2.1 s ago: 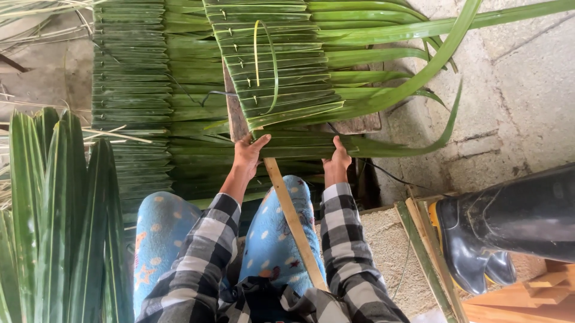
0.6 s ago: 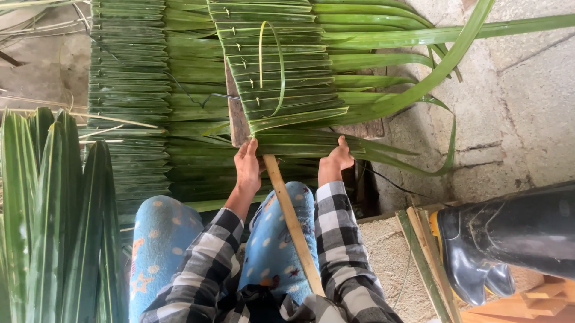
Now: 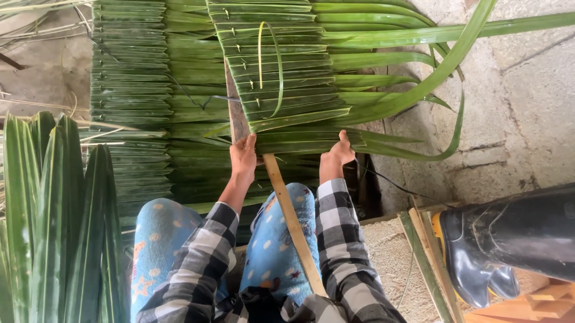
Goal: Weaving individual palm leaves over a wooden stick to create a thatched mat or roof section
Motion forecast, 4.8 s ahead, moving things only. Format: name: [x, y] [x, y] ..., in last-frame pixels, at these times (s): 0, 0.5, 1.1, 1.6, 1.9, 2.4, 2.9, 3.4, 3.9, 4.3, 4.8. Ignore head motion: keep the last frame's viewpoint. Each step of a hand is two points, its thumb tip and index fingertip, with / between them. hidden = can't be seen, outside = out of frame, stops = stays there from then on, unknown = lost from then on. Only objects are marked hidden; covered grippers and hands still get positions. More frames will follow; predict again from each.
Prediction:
folded green palm leaf: [310, 142] [311, 138] [311, 138] [316, 138] [318, 136] [319, 134] [321, 135] [321, 136] stops
thin stitching strip: [272, 33] [272, 33] [272, 33] [272, 33] [272, 33] [272, 33] [258, 37] [235, 45] [248, 83] [256, 78] [276, 62]
left hand: [255, 131]/[257, 137] [253, 128]/[252, 132] [262, 129]/[259, 131] [260, 127]/[256, 129] [263, 126]/[259, 129] [264, 127]/[260, 131] [253, 88]/[249, 82] [247, 72]/[246, 71] [257, 122]/[256, 123] [260, 122]/[257, 123] [262, 130]/[258, 130]
right hand: [345, 123]/[348, 141] [340, 114]/[345, 130] [334, 115]/[339, 133] [283, 128]/[279, 150] [276, 122]/[280, 141] [279, 123]/[291, 138] [272, 126]/[285, 142] stops

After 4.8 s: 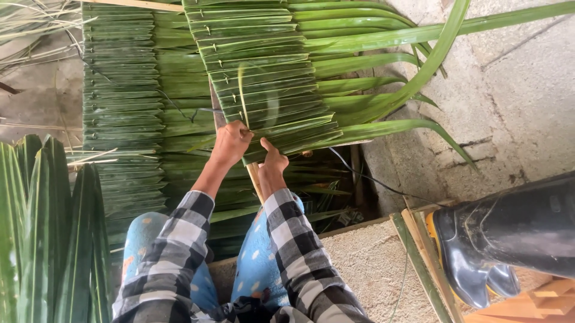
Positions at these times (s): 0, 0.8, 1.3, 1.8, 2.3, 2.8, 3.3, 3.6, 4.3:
thin stitching strip: [256, 68] [259, 79] [253, 95] [253, 96] [253, 98] [260, 94] [260, 93] [257, 94] [254, 94]
left hand: [249, 135]/[246, 136] [251, 152]/[253, 152] [227, 161]/[233, 159] [248, 162]/[252, 159] [262, 166]/[256, 157] [264, 164]/[258, 155] [263, 165]/[259, 159] [257, 162]/[255, 158] [256, 152]/[250, 145]

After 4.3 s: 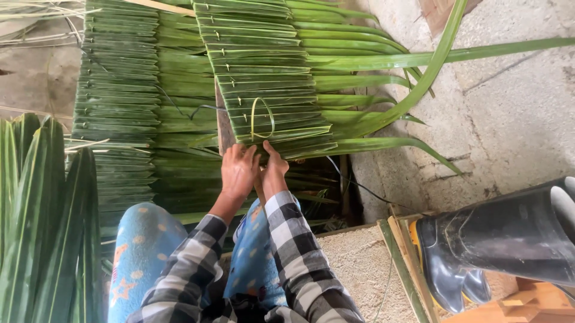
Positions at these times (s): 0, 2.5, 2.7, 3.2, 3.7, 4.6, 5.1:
thin stitching strip: [262, 100] hidden [309, 194] [290, 83] [273, 89] stops
right hand: [264, 143]/[272, 154] [266, 141]/[277, 155] [270, 143]/[275, 156] [269, 142]/[280, 153] [267, 143]/[276, 153] [267, 145]/[273, 150] [266, 146]/[282, 162]

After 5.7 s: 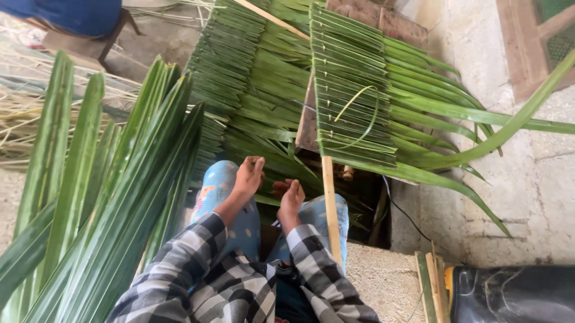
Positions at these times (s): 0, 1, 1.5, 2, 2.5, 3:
dark green palm leaf: hidden [140, 181] [140, 181] [147, 199] [151, 208] [151, 208]
long green palm leaf: hidden [104, 179] [104, 179] [104, 179] [103, 180] [113, 154]
left hand: [262, 160]/[261, 162] [121, 195]/[114, 191] [122, 188]/[116, 188] [166, 198]/[143, 189] [114, 183]/[108, 184] [90, 165]/[89, 166]
right hand: [301, 179]/[289, 179] [272, 184]/[270, 188] stops

